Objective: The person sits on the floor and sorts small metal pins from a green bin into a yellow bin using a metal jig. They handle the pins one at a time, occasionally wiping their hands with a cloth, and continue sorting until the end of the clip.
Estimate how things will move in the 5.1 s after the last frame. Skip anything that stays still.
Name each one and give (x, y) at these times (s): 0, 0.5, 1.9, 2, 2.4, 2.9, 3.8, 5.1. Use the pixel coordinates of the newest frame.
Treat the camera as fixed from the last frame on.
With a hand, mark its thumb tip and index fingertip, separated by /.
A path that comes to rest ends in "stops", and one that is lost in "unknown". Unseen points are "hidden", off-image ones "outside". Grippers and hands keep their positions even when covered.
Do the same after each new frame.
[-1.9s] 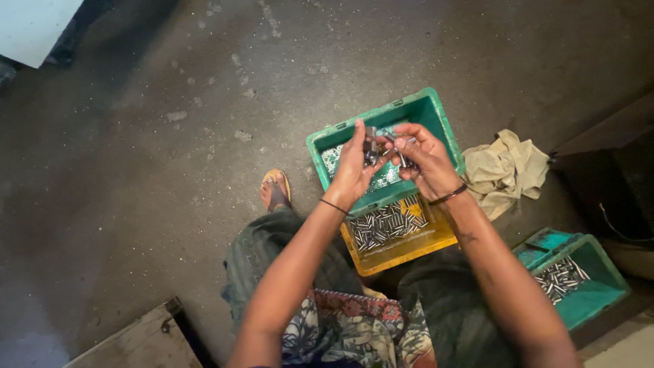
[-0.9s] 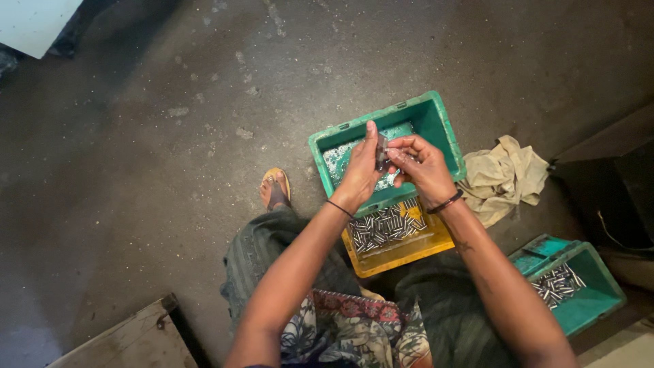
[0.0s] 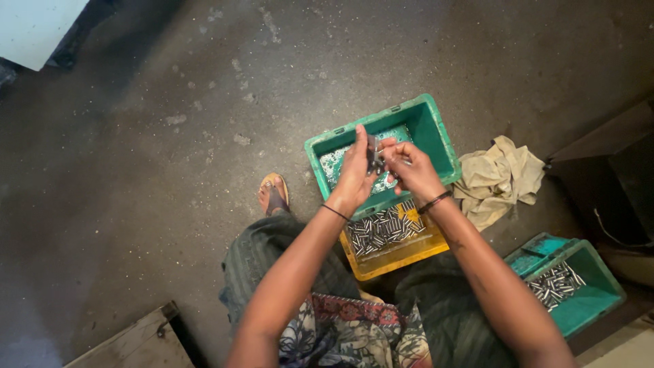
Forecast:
small metal jig: (373, 145) (377, 146) (373, 140) (373, 138) (373, 141) (380, 144) (372, 135) (368, 132)
left hand: (356, 129)/(385, 143) (361, 129)/(387, 142) (355, 124)/(385, 135) (354, 125)/(385, 133) (358, 124)/(375, 142) (367, 126)/(385, 146) (355, 118)/(389, 133) (351, 117)/(383, 131)
right hand: (384, 154)/(382, 154) (380, 162)/(378, 158) (390, 153)/(388, 149) (383, 163)/(385, 146) (397, 151)/(394, 147) (393, 149)/(386, 147) (386, 155)/(384, 157) (392, 152)/(388, 149)

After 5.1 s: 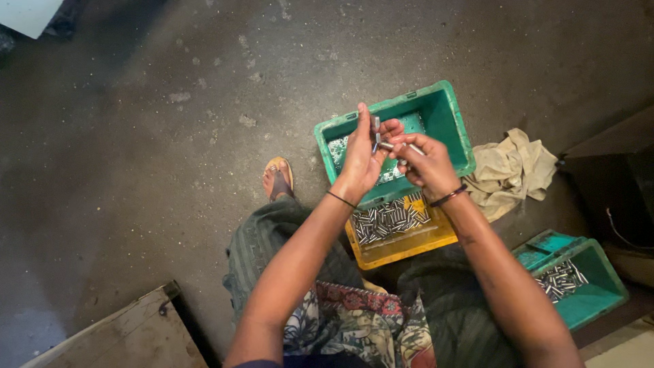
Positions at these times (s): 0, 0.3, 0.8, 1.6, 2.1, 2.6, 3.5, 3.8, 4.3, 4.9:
small metal jig: (375, 125) (386, 134) (389, 139) (371, 125) (391, 128) (389, 131) (393, 140) (393, 136) (386, 123) (385, 124)
handful of metal pins: (408, 155) (413, 161) (416, 151) (404, 182) hidden hidden hidden hidden hidden hidden
single metal pin: hidden hidden hidden hidden (386, 149) (404, 135) (399, 145) (401, 143) (402, 157) hidden
left hand: (358, 108)/(390, 124) (375, 112)/(395, 134) (378, 117)/(396, 137) (355, 106)/(376, 121) (375, 115)/(397, 128) (375, 111)/(393, 126) (387, 120)/(397, 138) (399, 119)/(394, 139) (376, 105)/(387, 126) (391, 126)/(386, 135)
right hand: (398, 146)/(395, 143) (407, 144)/(400, 138) (402, 143)/(397, 140) (400, 170)/(395, 175) (398, 152)/(399, 139) (408, 146)/(405, 128) (402, 147)/(400, 142) (399, 148)/(398, 141) (393, 165)/(396, 157) (403, 182)/(408, 173)

